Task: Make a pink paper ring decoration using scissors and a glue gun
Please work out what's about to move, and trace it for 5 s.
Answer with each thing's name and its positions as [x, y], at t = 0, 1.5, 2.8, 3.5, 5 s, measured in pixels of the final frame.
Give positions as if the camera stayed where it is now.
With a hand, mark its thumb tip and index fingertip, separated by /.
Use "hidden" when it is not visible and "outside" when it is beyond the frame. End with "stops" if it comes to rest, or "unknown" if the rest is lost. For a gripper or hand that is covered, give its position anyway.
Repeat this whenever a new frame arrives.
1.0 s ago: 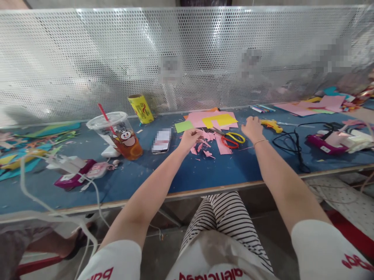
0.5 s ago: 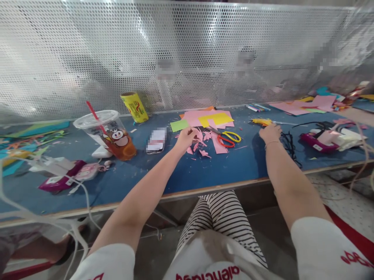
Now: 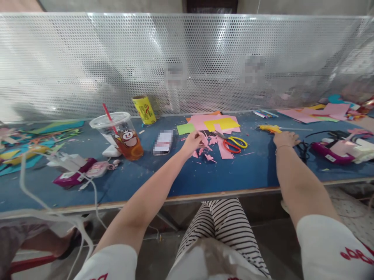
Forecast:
yellow hot glue gun: [271, 128] [247, 117] [230, 125] [230, 125] [255, 134]
pink paper ring decoration: [202, 138] [202, 140] [206, 137] [206, 137] [194, 131]
left hand: [204, 136]/[203, 137] [205, 138]/[202, 136] [208, 139]/[205, 136] [208, 140]/[205, 137] [197, 135]/[194, 131]
right hand: [277, 134]/[286, 134] [242, 125]/[244, 126] [231, 134]/[235, 124] [232, 134]/[236, 126] [207, 160]/[210, 158]

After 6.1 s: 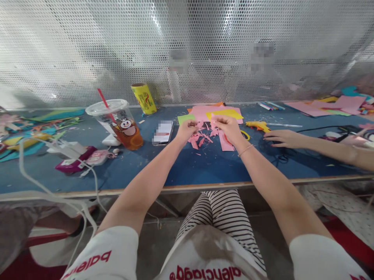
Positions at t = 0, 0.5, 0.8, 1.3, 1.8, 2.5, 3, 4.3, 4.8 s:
pink paper ring decoration: [199, 124] [201, 123] [202, 122] [203, 122] [204, 122] [205, 122] stops
right hand: [214, 123]/[212, 119] [216, 121]/[219, 120] [213, 123]/[217, 124] [211, 124]/[214, 126] [209, 123]/[213, 126] [212, 124]/[214, 126] [212, 123]/[215, 126] [213, 123]/[216, 125] [214, 120]/[216, 120]

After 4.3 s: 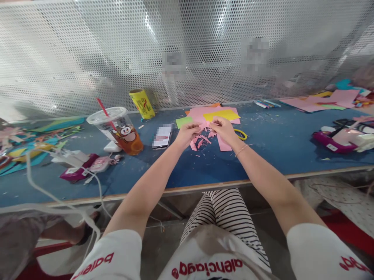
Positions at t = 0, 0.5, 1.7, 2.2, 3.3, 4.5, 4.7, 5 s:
right hand: [209, 125]/[213, 126] [211, 122]/[213, 121] [209, 124]/[211, 123] [208, 124]/[211, 126] [199, 146]/[198, 146] [211, 123]/[212, 123] stops

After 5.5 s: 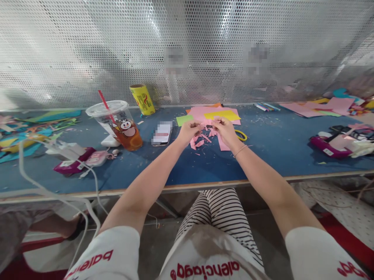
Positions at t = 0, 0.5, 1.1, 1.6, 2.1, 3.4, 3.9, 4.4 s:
yellow hot glue gun: hidden [292, 122] [292, 122] [292, 122] [292, 122] [291, 123] [283, 107] [271, 83]
pink paper ring decoration: [205, 123] [205, 123] [207, 127] [205, 129] [201, 132] [192, 129] [195, 129] [198, 127]
left hand: [205, 126]/[202, 126] [206, 126]/[203, 126] [196, 120]/[193, 124] [196, 122]/[196, 123] [194, 115]/[190, 125] [188, 128]/[186, 128] [191, 129]/[191, 128] [200, 121]/[196, 127]
right hand: [212, 122]/[214, 122] [212, 123]/[215, 123] [211, 125]/[215, 125] [208, 127]/[211, 127] [205, 130]/[207, 129] [296, 128]/[298, 125] unknown

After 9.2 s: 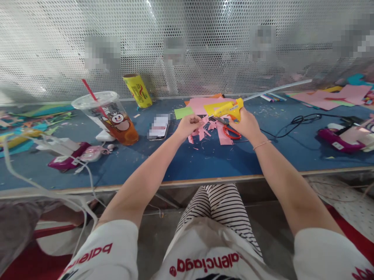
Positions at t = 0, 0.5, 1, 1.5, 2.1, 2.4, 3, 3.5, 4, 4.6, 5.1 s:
yellow hot glue gun: [230, 109] [229, 110] [229, 109] [243, 114] [258, 120] stops
pink paper ring decoration: [203, 121] [202, 121] [203, 121] [197, 114] [193, 112] [196, 111] [198, 117] [199, 120] [201, 121] [203, 120] [204, 120]
left hand: [205, 123]/[201, 124] [204, 123]/[201, 123] [204, 124]/[202, 123] [197, 118]/[194, 116] [192, 110]/[189, 112] [191, 110]/[188, 112] [197, 119]/[195, 117] [200, 121]/[197, 120] [202, 122]/[200, 121] stops

